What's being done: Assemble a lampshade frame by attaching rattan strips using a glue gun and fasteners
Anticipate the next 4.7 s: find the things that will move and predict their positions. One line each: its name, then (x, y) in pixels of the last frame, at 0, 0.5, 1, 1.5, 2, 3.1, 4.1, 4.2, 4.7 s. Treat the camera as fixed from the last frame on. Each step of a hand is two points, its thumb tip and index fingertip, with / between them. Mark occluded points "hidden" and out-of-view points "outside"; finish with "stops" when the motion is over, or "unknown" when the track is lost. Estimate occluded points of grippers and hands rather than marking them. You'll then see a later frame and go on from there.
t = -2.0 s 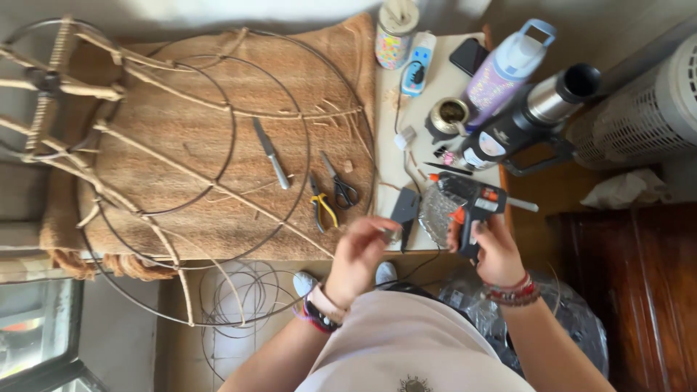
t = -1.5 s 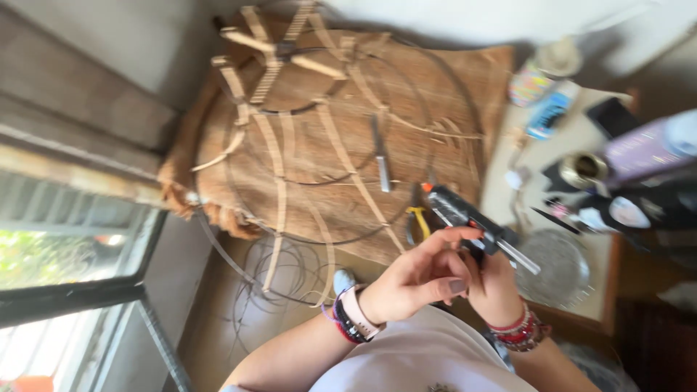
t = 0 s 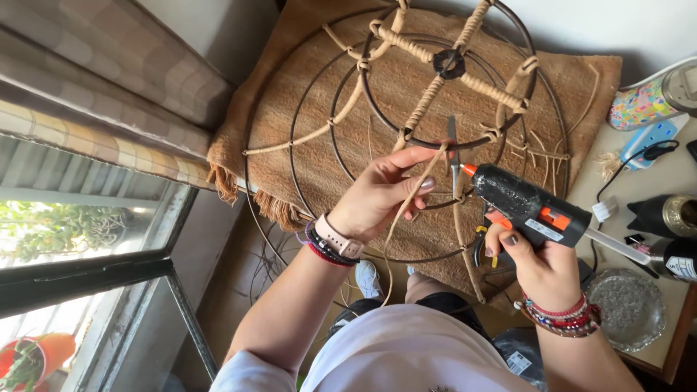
black and orange glue gun: (528, 209) (520, 203) (517, 204) (517, 205) (515, 215) (599, 306) stops
long thin rattan strip: (412, 196) (414, 199) (414, 201) (414, 201) (414, 201) hidden (400, 192) (404, 195) (441, 182)
left hand: (430, 184)/(443, 154) (435, 190)/(446, 154) (436, 190)/(448, 157) (435, 192)/(446, 158) (438, 192)/(448, 159) (428, 194)/(440, 148) (431, 191)/(430, 151) (430, 190)/(430, 153) (432, 203)/(429, 174)
right hand: (506, 233)/(494, 220) (497, 225)/(489, 220) (493, 222)/(491, 224) (493, 227)/(493, 220) (493, 234)/(492, 231) (614, 317)/(589, 308) (433, 143)/(433, 142) stops

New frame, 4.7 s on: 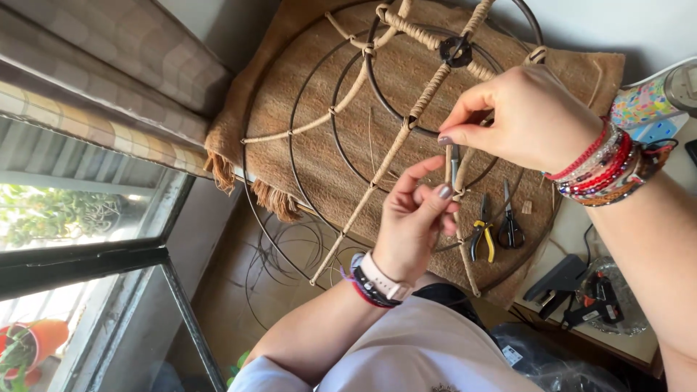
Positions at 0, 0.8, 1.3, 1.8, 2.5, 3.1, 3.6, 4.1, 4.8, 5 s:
yellow and black pliers: (482, 230) (482, 230) (482, 230) (482, 230) (482, 230) (482, 230) (482, 225) (544, 220) (491, 170) (491, 172)
long thin rattan strip: (449, 174) (448, 168) (449, 169) (445, 169) (449, 154) (441, 162) (433, 182) (432, 176) (437, 161) (437, 161)
left hand: (447, 193)/(444, 164) (457, 177)/(441, 152) (461, 177)/(449, 159) (449, 182)/(443, 161) (448, 164)/(446, 162) (441, 172)/(440, 169) (444, 164)/(441, 164) (437, 168)/(437, 168) stops
right hand: (453, 131)/(449, 132) (454, 135)/(447, 134) (452, 139)/(444, 137) (451, 139)/(447, 136) (453, 146)/(448, 138) (557, 181)/(564, 168) (466, 244)/(492, 235) (556, 244)/(551, 222) (525, 196)/(506, 160) (524, 194)/(506, 163)

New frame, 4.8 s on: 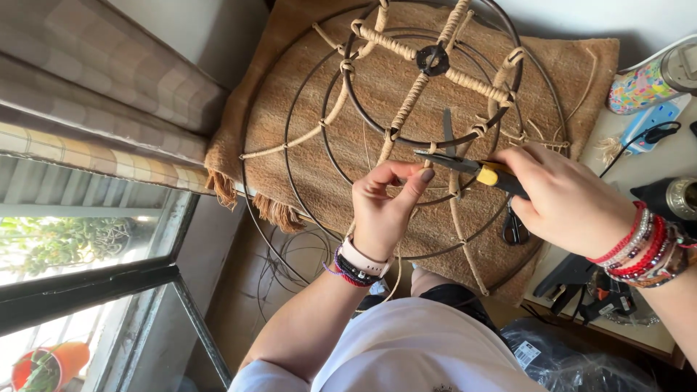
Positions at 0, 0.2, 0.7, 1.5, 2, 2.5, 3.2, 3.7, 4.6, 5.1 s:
long thin rattan strip: (426, 168) (426, 168) (426, 166) (427, 168) (425, 172) (423, 182) (426, 168) (425, 176) (422, 181) (418, 186)
left hand: (428, 175)/(425, 171) (428, 176)/(425, 172) (427, 173)/(420, 175) (428, 177)/(426, 172) (433, 166)/(423, 162) (423, 170)/(422, 176) (432, 170)/(433, 167) (435, 187)/(438, 203) (424, 176)/(429, 161) (429, 173)/(434, 173)
right hand: (520, 195)/(498, 160) (519, 193)/(497, 163) (523, 197)/(505, 163) (521, 184)/(503, 159) (530, 180)/(514, 161) (527, 186)/(508, 159) (522, 184)/(501, 158) stops

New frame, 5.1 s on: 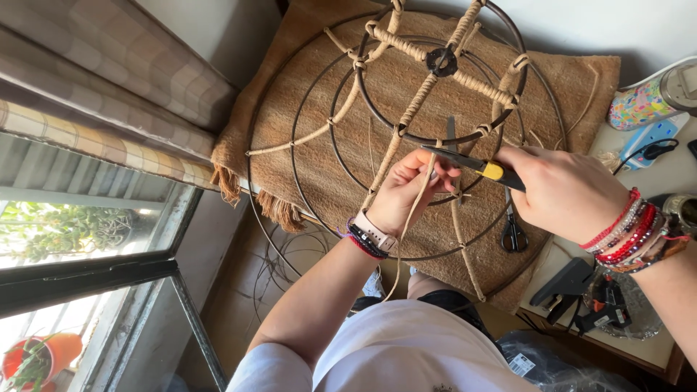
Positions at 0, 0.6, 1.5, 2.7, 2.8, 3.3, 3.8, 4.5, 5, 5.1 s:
yellow and black pliers: (488, 170) (487, 169) (481, 168) (480, 173) (478, 173) (482, 170) (492, 188) (490, 223) stops
dark gray stapler: (563, 285) (563, 285) (563, 285) (563, 285) (563, 285) (563, 285) (563, 285) (563, 285) (578, 278) (604, 269)
long thin rattan strip: (424, 185) (428, 181) (433, 165) (433, 170) (433, 170) (434, 170) (425, 176) (422, 251) stops
left hand: (435, 173)/(440, 173) (422, 181)/(415, 160) (429, 167)/(444, 172) (428, 177)/(445, 184) (426, 173)/(443, 184) (431, 180)/(426, 182) (431, 186)/(444, 177) (535, 295)/(556, 289) (581, 293)/(600, 274) (596, 283)/(603, 258)
right hand: (522, 186)/(505, 164) (517, 185)/(501, 158) (518, 177)/(503, 157) (528, 172)/(506, 156) (518, 179)/(505, 164) (511, 187)/(501, 159) (510, 209)/(503, 173) (528, 275)/(552, 270) (565, 279)/(573, 288) (600, 282)/(585, 281)

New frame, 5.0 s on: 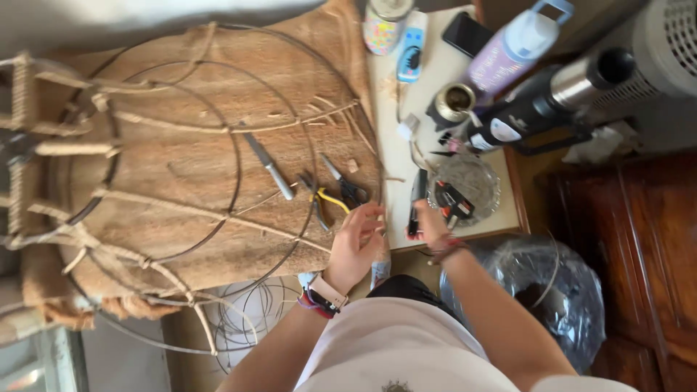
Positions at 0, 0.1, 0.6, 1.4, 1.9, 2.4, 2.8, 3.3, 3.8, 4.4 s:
dark gray stapler: (418, 201) (412, 191) (256, 238) (171, 221) (174, 224) (177, 224) (172, 227) (160, 229) (250, 225) (236, 287)
long thin rattan strip: (223, 302) (223, 302) (223, 302) (191, 206) (199, 209) (203, 210) (201, 211) (201, 208) (184, 210) (167, 215)
left hand: (378, 236)/(383, 212) (373, 226)/(371, 201) (138, 328)/(145, 288) (66, 263)/(84, 258) (64, 265)/(82, 259) (72, 266)/(88, 260) (69, 265)/(85, 261) (75, 264)/(100, 255) (83, 256)/(88, 234) (98, 255)/(96, 234)
right hand: (407, 210)/(424, 210) (413, 205)/(407, 209) (248, 280)/(252, 264) (197, 229)/(181, 201) (203, 228)/(193, 200) (215, 224)/(200, 197) (216, 228)/(199, 199) (212, 232)/(198, 198) (287, 243)/(282, 227) (282, 304)/(273, 255)

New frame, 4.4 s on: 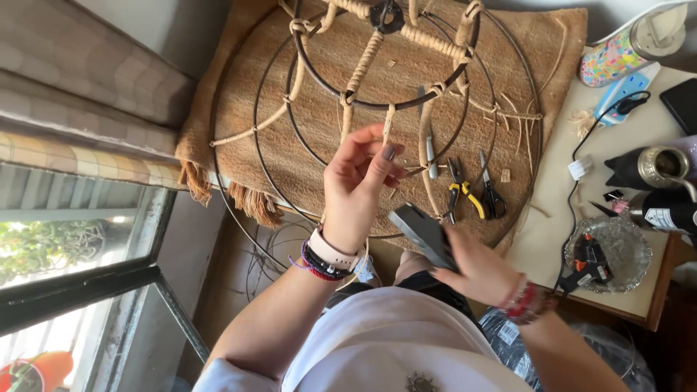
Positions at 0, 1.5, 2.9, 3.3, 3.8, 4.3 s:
yellow and black pliers: (461, 192) (495, 203) (443, 180) (458, 189) stops
dark gray stapler: (426, 236) (389, 174) stops
long thin rattan strip: (387, 142) (387, 136) (381, 123) (381, 132) (383, 133) (387, 135)
left hand: (390, 149)/(388, 129) (388, 148)/(388, 138) (376, 137)/(377, 136) (384, 150)/(380, 133) (387, 145)/(378, 140) (392, 149)/(384, 146)
right hand: (431, 272)/(439, 223) (489, 228)/(496, 232) (471, 213)/(474, 192) (484, 223)/(454, 207) (477, 219)/(449, 196) (476, 217)/(454, 194)

